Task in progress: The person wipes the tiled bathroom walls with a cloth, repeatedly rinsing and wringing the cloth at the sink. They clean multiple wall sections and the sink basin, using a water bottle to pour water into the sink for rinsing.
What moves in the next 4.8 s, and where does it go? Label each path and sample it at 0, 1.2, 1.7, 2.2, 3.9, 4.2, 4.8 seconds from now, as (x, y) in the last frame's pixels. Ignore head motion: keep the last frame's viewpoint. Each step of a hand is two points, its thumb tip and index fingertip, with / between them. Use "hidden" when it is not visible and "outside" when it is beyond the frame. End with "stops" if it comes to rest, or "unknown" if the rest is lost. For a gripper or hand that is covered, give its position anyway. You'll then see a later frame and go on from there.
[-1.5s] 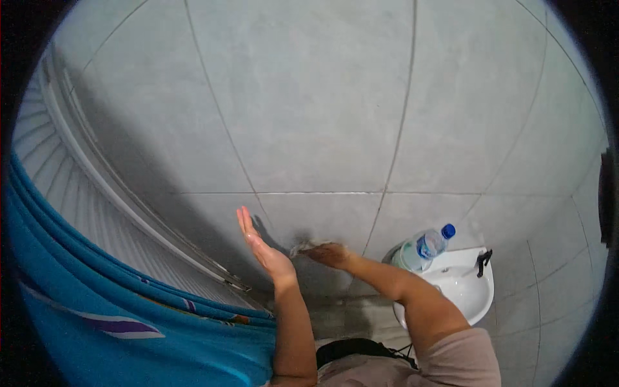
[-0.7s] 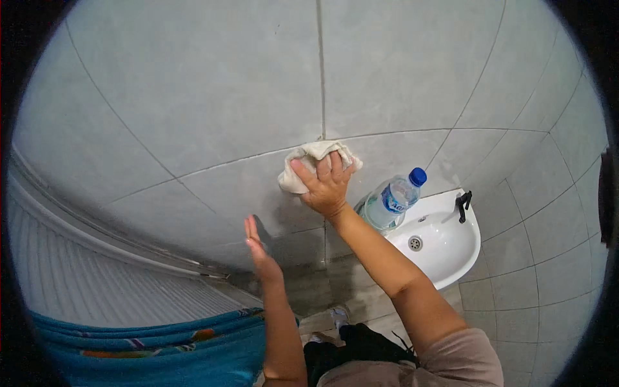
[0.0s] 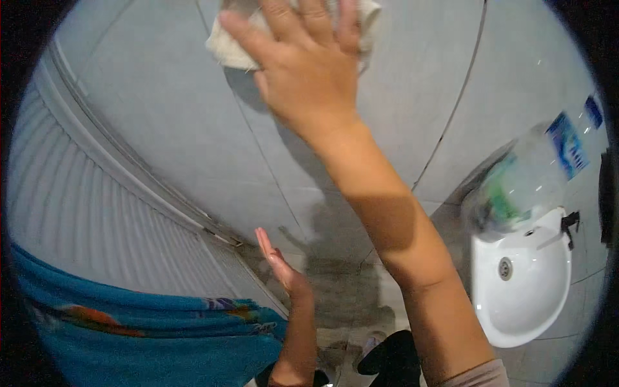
white cleaning cloth: (285, 29) (438, 197) (404, 212) (415, 237) (340, 243) (423, 236) (406, 204)
left hand: (266, 256)/(259, 230) (330, 239)/(323, 210) (327, 233)/(320, 209) (314, 238)/(311, 212) (319, 244)/(317, 227) (310, 249)/(308, 230) unknown
right hand: (256, 55)/(236, 19) (423, 206)/(429, 189) (384, 221)/(397, 212) (400, 234)/(422, 236) (336, 250)/(326, 245) (412, 246)/(418, 236) (396, 215)/(393, 199)

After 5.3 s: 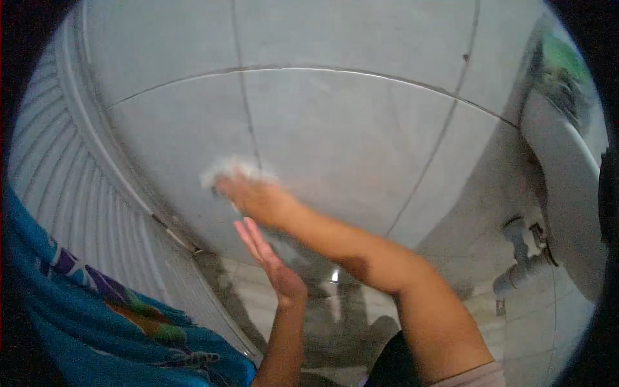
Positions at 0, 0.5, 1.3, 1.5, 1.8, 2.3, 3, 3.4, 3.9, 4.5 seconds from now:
white cleaning cloth: (235, 177) (461, 229) (595, 204) (527, 235) (570, 282) (592, 263) hidden (596, 167) hidden hidden
left hand: (267, 262)/(245, 217) (296, 272)/(290, 220) (430, 320)/(446, 245) (511, 330)/(511, 230) (551, 313)/(554, 239) unknown
right hand: (239, 200)/(219, 183) (434, 267)/(435, 258) (555, 227)/(560, 191) (513, 242)/(519, 219) (550, 261)/(573, 264) (592, 269)/(589, 248) unknown

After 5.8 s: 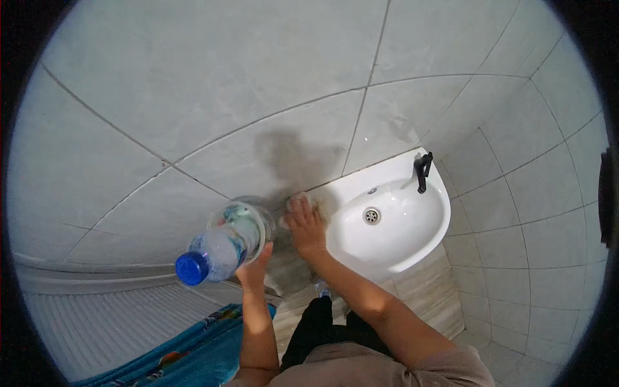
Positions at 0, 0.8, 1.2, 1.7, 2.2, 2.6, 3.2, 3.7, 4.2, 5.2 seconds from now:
white cleaning cloth: (302, 208) (358, 195) (347, 206) (365, 200) (406, 228) (378, 198) (373, 247) (416, 151) (429, 179) (407, 194)
blue-capped water bottle in a clear tub: (227, 244) (302, 195) stops
left hand: (271, 243)/(240, 225) (316, 245)/(290, 233) (337, 247)/(334, 230) (338, 249)/(338, 232) (336, 247)/(337, 232) (338, 246)/(339, 232) (337, 245)/(338, 233) (333, 246)/(333, 235) (352, 248)/(348, 233) (388, 267)/(387, 256)
right hand: (298, 223)/(294, 208) (370, 193)/(377, 190) (356, 201)/(358, 200) (370, 204)/(374, 197) (396, 234)/(399, 231) (376, 205)/(384, 195) (377, 249)/(378, 245) (419, 166)/(418, 152) (432, 188)/(431, 177) (402, 204)/(401, 194)

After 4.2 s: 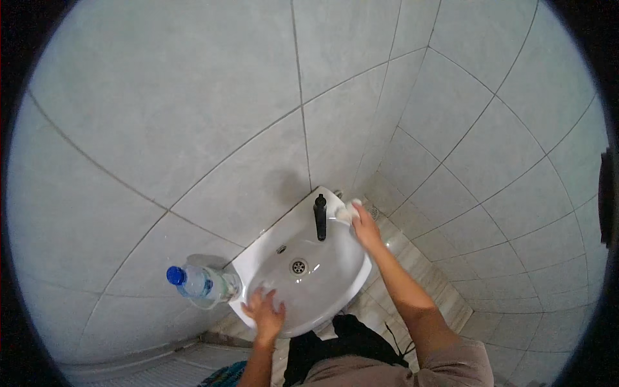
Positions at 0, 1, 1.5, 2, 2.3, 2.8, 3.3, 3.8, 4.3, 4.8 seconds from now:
white cleaning cloth: (348, 211) (327, 236) (278, 238) (301, 275) (314, 263) (326, 248) (331, 243) (328, 253) (331, 244) (326, 256)
left hand: (285, 304)/(278, 292) (327, 312)/(324, 301) (302, 317)/(299, 305) (309, 278)/(312, 273) (321, 268)/(315, 262) (331, 248)/(329, 245) (332, 260)/(326, 253) (318, 247)/(323, 246) (322, 250)/(314, 244) (312, 243)/(326, 246)
right hand: (354, 219)/(351, 207) (325, 247)/(321, 238) (276, 251)/(273, 236) (319, 275)/(317, 266) (325, 214)/(333, 212) (333, 212)/(339, 207) (337, 240)/(331, 242) (334, 242)/(332, 242) (333, 246)/(336, 241) (324, 259)/(327, 251)

